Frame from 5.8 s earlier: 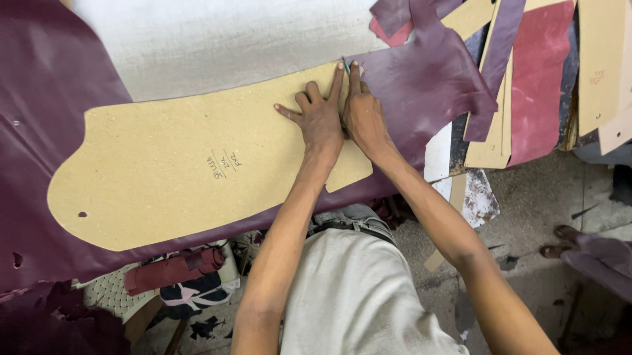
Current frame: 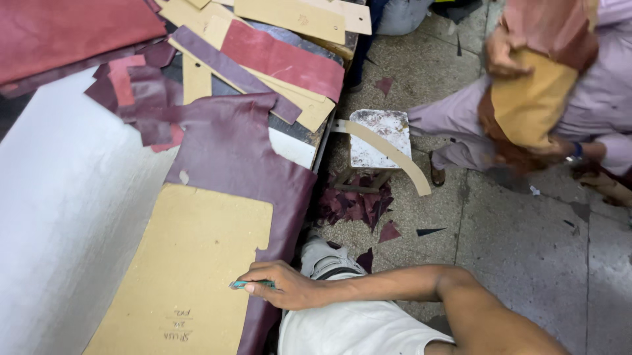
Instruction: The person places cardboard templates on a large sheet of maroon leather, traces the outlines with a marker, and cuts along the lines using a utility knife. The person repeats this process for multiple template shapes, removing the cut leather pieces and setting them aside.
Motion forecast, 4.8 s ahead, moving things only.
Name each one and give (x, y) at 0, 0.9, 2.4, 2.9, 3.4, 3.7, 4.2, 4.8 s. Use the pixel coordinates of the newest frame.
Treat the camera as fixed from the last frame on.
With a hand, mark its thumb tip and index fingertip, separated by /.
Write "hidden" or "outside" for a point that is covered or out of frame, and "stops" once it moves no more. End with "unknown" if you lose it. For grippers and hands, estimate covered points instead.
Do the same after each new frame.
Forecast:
teal utility knife: (253, 284) outside outside (14, 346) (60, 346) outside hidden hidden
left hand: (180, 322)/(143, 351) outside outside outside outside outside (180, 348)/outside outside
right hand: (247, 287)/(236, 283) outside outside (76, 345)/outside (52, 334)/(51, 341) outside outside outside

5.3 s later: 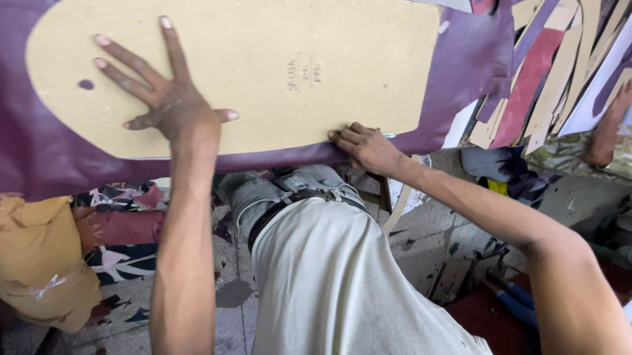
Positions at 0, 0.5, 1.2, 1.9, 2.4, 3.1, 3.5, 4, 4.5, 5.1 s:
teal utility knife: (383, 136) (422, 127) (372, 149) (439, 126) (426, 123) (422, 121) (419, 121) (413, 111) (436, 101) (426, 108)
large cardboard sleeve template: (252, 74) (252, 74) (252, 74) (252, 74) (252, 74) (313, 59) outside outside stops
sleeve-shaped maroon leather piece: hidden hidden hidden hidden hidden hidden (363, 51) (352, 50) (321, 54) (282, 67)
left hand: (241, 111)/(157, 19) (206, 120)/(129, 37) (186, 124)/(112, 35) (194, 129)/(118, 52) (144, 101)/(108, 63) outside outside outside (99, 125)/(42, 100) (138, 105)/(102, 98)
right hand: (348, 155)/(330, 131) (389, 143)/(373, 123) (376, 158)/(375, 147) (417, 145)/(407, 126) (421, 122)/(420, 112) (414, 104)/(410, 97) (408, 112)/(407, 112) (394, 108)/(405, 112) (411, 96)/(417, 106) (407, 97)/(408, 105)

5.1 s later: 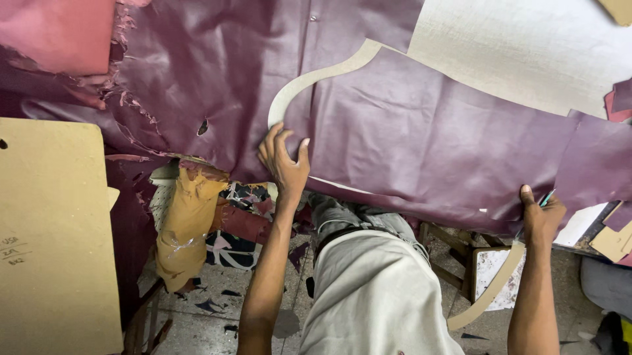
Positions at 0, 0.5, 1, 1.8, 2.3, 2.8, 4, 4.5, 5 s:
teal utility knife: (545, 200) outside outside (581, 194) (575, 185) (569, 175) (531, 230) (564, 233) (564, 198)
large maroon leather hide: (212, 74) (212, 74) (212, 74) (229, 56) (270, 95) (289, 104) (253, 116) (296, 132) (287, 118)
sleeve-shaped maroon leather piece: (425, 138) (466, 97) outside stops
left hand: (307, 141)/(291, 133) (323, 12)/outside outside (220, 42)/(215, 38) outside (230, 71)/(210, 51) (259, 159)/(243, 146) (507, 219)/(515, 187) (417, 164)/(407, 135)
right hand: (524, 185)/(524, 193) outside outside (547, 183)/(593, 191) unknown

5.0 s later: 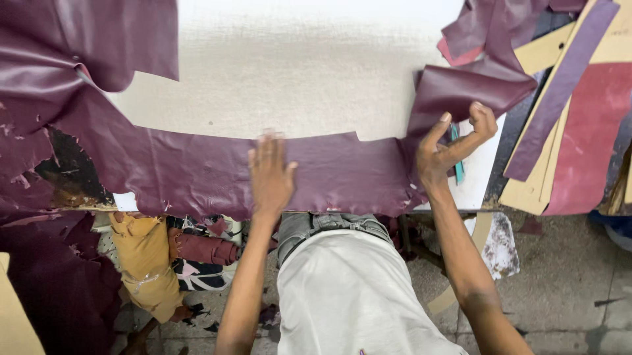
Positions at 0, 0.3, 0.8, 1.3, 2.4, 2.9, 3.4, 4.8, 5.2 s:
sleeve-shaped maroon leather piece: outside outside outside (156, 90) (232, 148) (235, 152) (235, 146) (248, 96) hidden
left hand: (295, 161)/(278, 136) (198, 169)/(165, 160) (203, 160)/(168, 155) (230, 135)/(217, 108) (169, 170)/(154, 149) (124, 175)/(95, 169) (113, 177)/(113, 176) (117, 181)/(113, 172) (120, 179)/(114, 171)
right hand: (448, 114)/(470, 106) outside outside (251, 112)/(200, 99) (296, 190)/(306, 166) (311, 183)/(325, 156) (336, 177)/(342, 158) (315, 79)/(331, 77) (351, 85)/(360, 70)

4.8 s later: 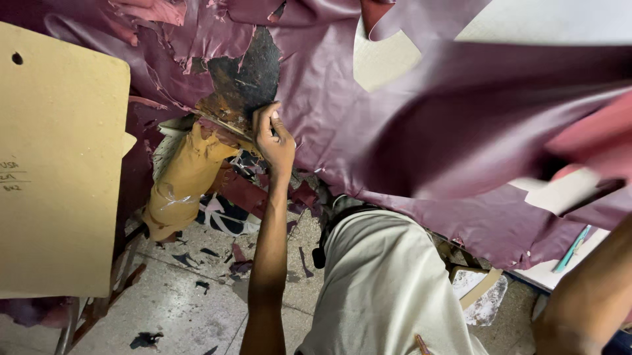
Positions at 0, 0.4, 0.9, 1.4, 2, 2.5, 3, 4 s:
teal utility knife: (572, 249) (572, 249) (572, 249) (577, 243) (571, 255) (579, 269) (568, 276) (547, 290)
large maroon leather hide: (326, 108) (326, 108) (326, 108) (326, 105) (371, 132) (373, 145) (380, 152) (396, 167)
left hand: (274, 113)/(278, 103) (273, 111)/(274, 101) (277, 107)/(272, 101) (278, 106)/(272, 102) (285, 118)/(280, 114) (338, 145)/(329, 118) (338, 134)/(325, 101) (438, 219)/(449, 191)
right hand: (588, 156)/(593, 159) (607, 177)/(625, 171) (561, 242)/(574, 242) (571, 244)/(585, 247) (558, 241)/(558, 255) (570, 249)/(580, 251) unknown

